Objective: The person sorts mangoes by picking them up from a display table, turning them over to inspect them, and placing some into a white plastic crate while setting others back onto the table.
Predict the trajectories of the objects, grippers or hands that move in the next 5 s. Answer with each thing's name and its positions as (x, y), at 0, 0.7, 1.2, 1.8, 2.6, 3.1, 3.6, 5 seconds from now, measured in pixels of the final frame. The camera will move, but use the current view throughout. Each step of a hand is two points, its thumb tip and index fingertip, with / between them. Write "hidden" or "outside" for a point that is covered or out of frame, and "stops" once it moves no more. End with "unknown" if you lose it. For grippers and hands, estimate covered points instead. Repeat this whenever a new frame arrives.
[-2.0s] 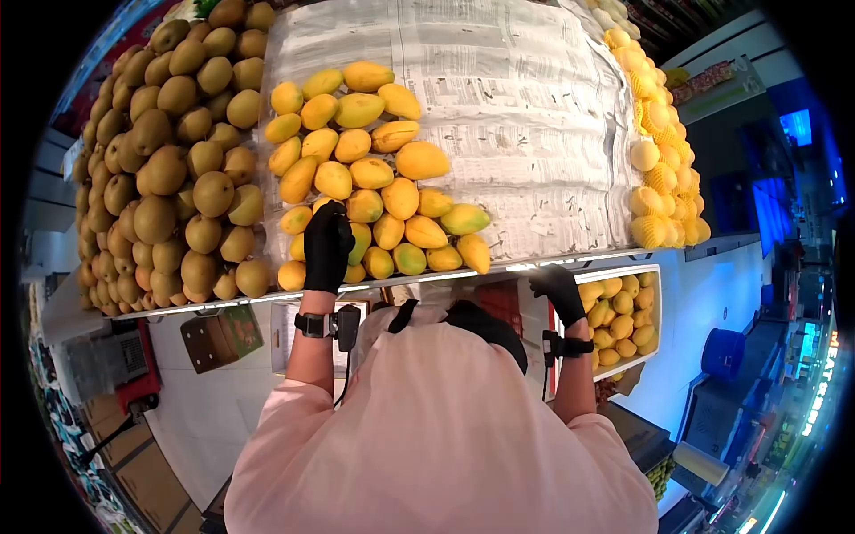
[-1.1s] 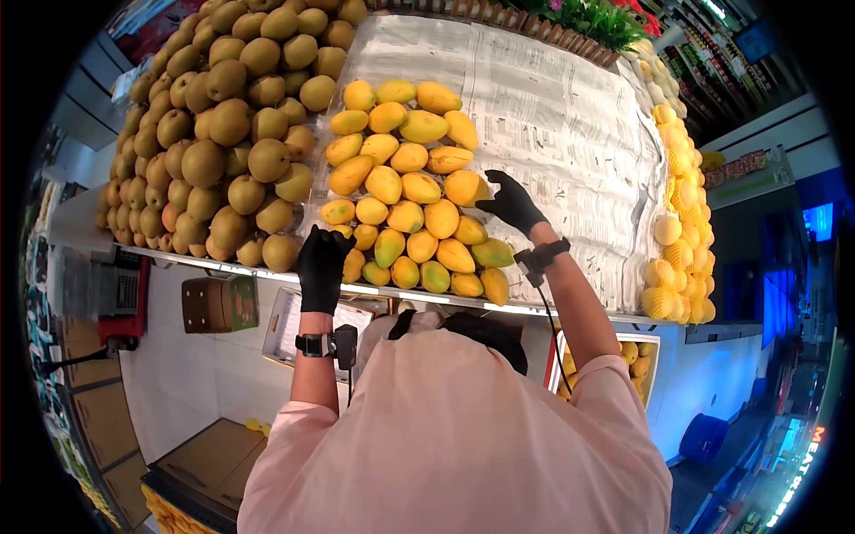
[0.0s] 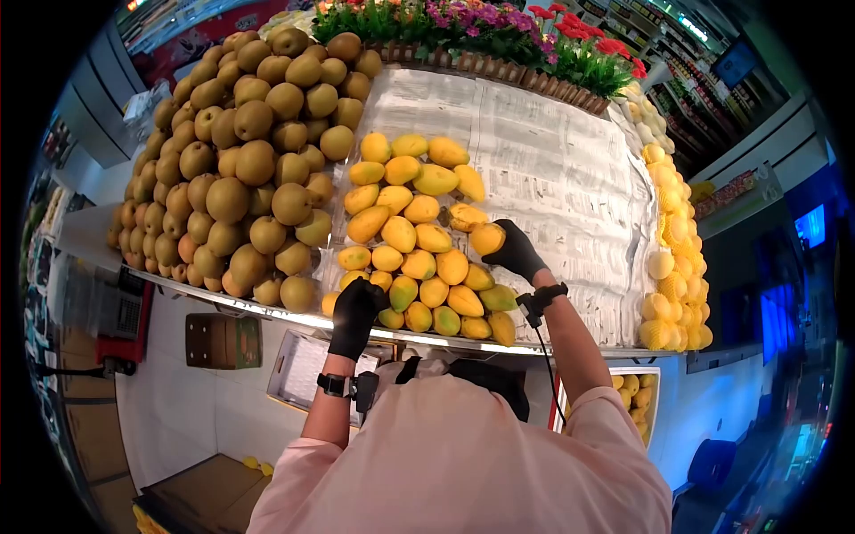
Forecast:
large yellow mango: (488, 239) (557, 312) (589, 360) (610, 391) (619, 418) (609, 428) (608, 431) (592, 427)
left hand: (376, 293)/(373, 294) (497, 326)/(501, 324) (580, 361)/(581, 347) (606, 407)/(598, 376) (586, 435)/(597, 410) (597, 445)/(597, 419) (595, 446)/(593, 421) (594, 450)/(597, 426)
right hand: (484, 257)/(492, 227) (552, 321)/(562, 292) (589, 371)/(604, 334) (625, 422)/(620, 409) (609, 439)/(614, 412) (612, 447)/(611, 417) (617, 452)/(609, 425) (612, 454)/(616, 438)

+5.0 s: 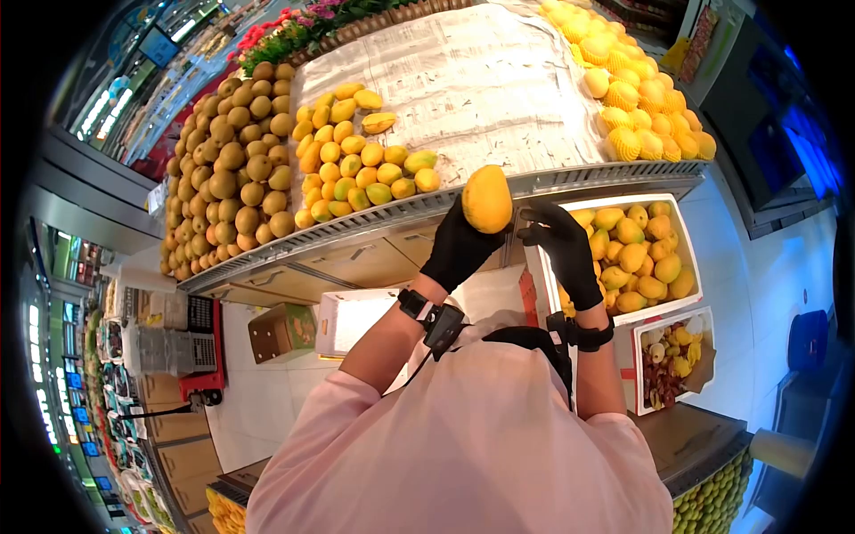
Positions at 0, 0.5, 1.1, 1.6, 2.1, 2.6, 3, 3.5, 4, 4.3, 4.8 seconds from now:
large yellow mango: (486, 199) (501, 205) (526, 222) (616, 268) (626, 297) (618, 297) (616, 300) (616, 300) hidden hidden hidden
left hand: (504, 226)/(491, 195) (515, 242)/(499, 201) (526, 248)/(508, 206) (466, 237)/(466, 224) (460, 246)/(464, 236) (438, 246)/(441, 237) (421, 244)/(425, 239) (392, 245)/(392, 264) (368, 255)/(369, 279) (360, 250)/(362, 275) (346, 249)/(352, 272)
right hand: (534, 226)/(532, 206) (540, 229)/(536, 214) (526, 226)/(533, 205) (620, 267)/(622, 258) (627, 289)/(633, 297) (619, 290)/(628, 296) (647, 297)/(648, 298) (628, 281)/(625, 280) (609, 271)/(604, 272) (601, 262)/(597, 261) (588, 244)/(583, 242)

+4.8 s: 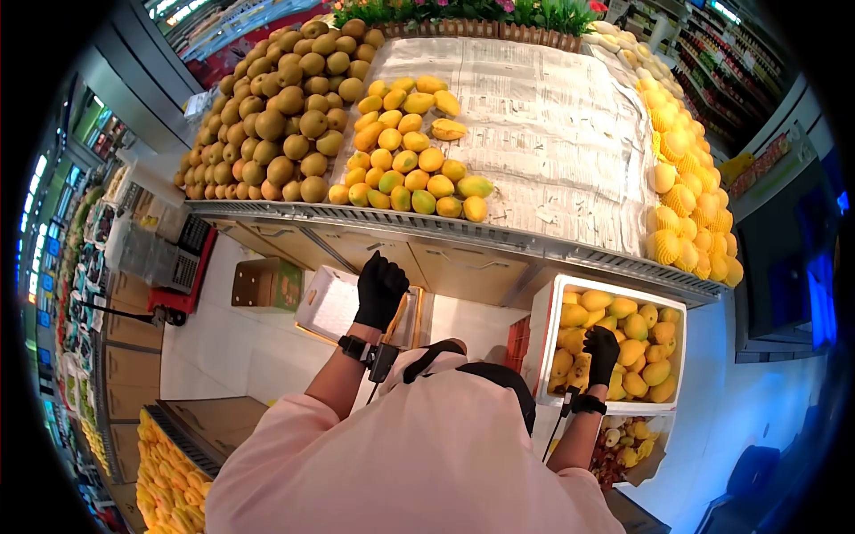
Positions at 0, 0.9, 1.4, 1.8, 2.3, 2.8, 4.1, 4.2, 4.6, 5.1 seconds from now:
yellow mango with dark marks: (446, 103) (446, 103) (446, 103) (446, 103) (446, 103) (443, 101) (486, 128) (485, 125) (472, 121) (458, 129)
left hand: (378, 251)/(377, 278) (381, 166)/(383, 182) (375, 145)/(376, 153) (367, 144)/(369, 152) (364, 144)/(367, 150) (369, 149)/(374, 154) (456, 137)/(460, 117) (468, 143)/(467, 119) (464, 132)/(466, 122) (454, 141)/(461, 137)
right hand: (599, 330)/(595, 326) (584, 255)/(581, 256) (545, 207)/(543, 208) (509, 152)/(510, 151) (454, 115)/(461, 94) (439, 108)/(451, 90) (481, 135)/(488, 114) (480, 133)/(490, 113) (481, 117)/(486, 112) (485, 145)/(494, 129)

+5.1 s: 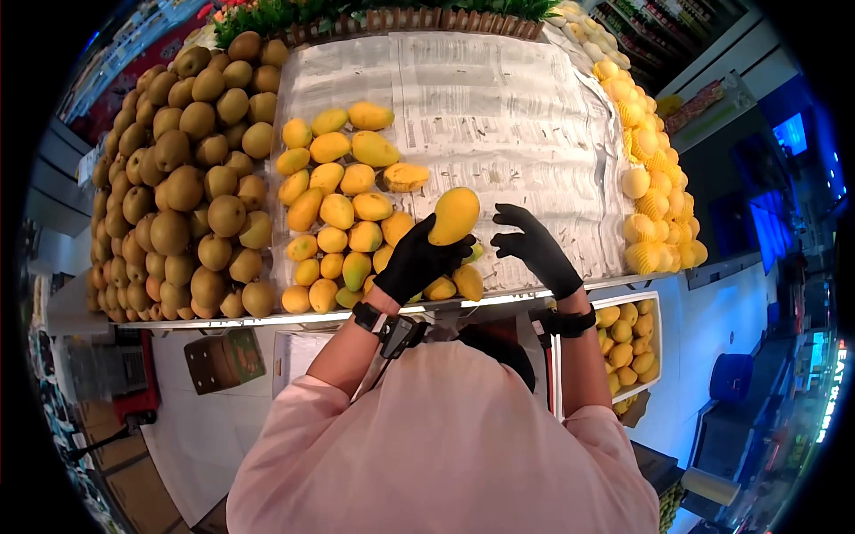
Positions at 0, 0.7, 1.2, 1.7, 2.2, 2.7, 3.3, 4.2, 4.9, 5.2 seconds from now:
yellow mango with dark marks: (454, 215) (480, 255) (587, 266) (591, 281) (635, 278) (628, 266) stops
left hand: (459, 240)/(461, 227) (469, 249)/(481, 257) (477, 243)/(491, 256) (497, 259)/(503, 264) (519, 287)/(517, 292) (490, 281)/(497, 282) (490, 262)/(487, 281) (427, 298)/(431, 312) (402, 289)/(410, 299) (409, 305)/(411, 306)
right hand: (500, 239)/(500, 207) (491, 267)/(491, 245) (592, 265)/(589, 254) (603, 282)/(591, 275) (636, 274)/(643, 277) (627, 262)/(641, 267) (626, 292)/(622, 296) (593, 284)/(586, 296) (512, 295)/(512, 271) (477, 261)/(481, 239)

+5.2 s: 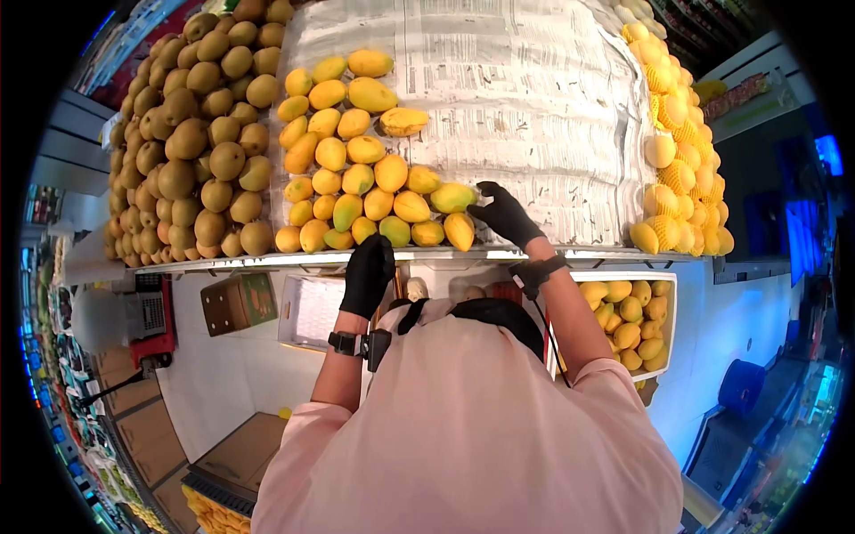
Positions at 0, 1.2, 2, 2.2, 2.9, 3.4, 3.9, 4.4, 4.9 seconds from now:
green-yellow mango: (453, 198) (484, 194) (524, 196) (528, 198) (504, 183) (544, 231) (618, 244) (624, 233) (625, 235)
left hand: (389, 248)/(392, 250) (397, 244)/(398, 236) (520, 225)/(505, 169) (522, 228)/(507, 172) (509, 222)/(522, 208) (540, 250)/(542, 205) (560, 256)/(567, 217) (520, 243)/(523, 214) (509, 240)/(512, 213)
right hand: (469, 209)/(478, 187) (483, 207)/(487, 187) (526, 221)/(550, 170) (531, 224)/(551, 175) (543, 216)/(542, 191) (571, 241)/(569, 224) (614, 248)/(626, 242) (622, 236)/(635, 237) (628, 241)/(644, 244)

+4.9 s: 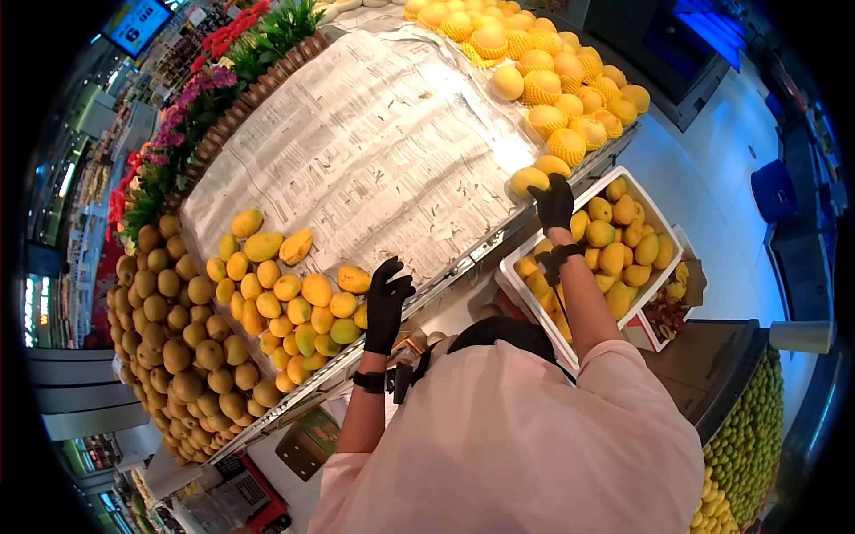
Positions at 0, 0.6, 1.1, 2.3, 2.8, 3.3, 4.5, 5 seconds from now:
orange-yellow mango: (363, 316) (363, 316) (363, 316) (363, 306) (343, 296) (273, 347) (268, 335) (271, 332)
left hand: (407, 284)/(397, 261) (364, 303)/(362, 292) (326, 352)/(323, 348) (311, 360)/(309, 352) (315, 342)/(311, 326) (322, 344)/(294, 304) (309, 329)/(305, 308) (286, 318)/(313, 304)
right hand: (531, 187)/(549, 176) (520, 217)/(526, 233) (454, 248)/(456, 252) (387, 305)/(384, 274) (368, 281)/(371, 258) (325, 334)/(305, 297) (307, 307)/(309, 289) (322, 308)/(321, 303)

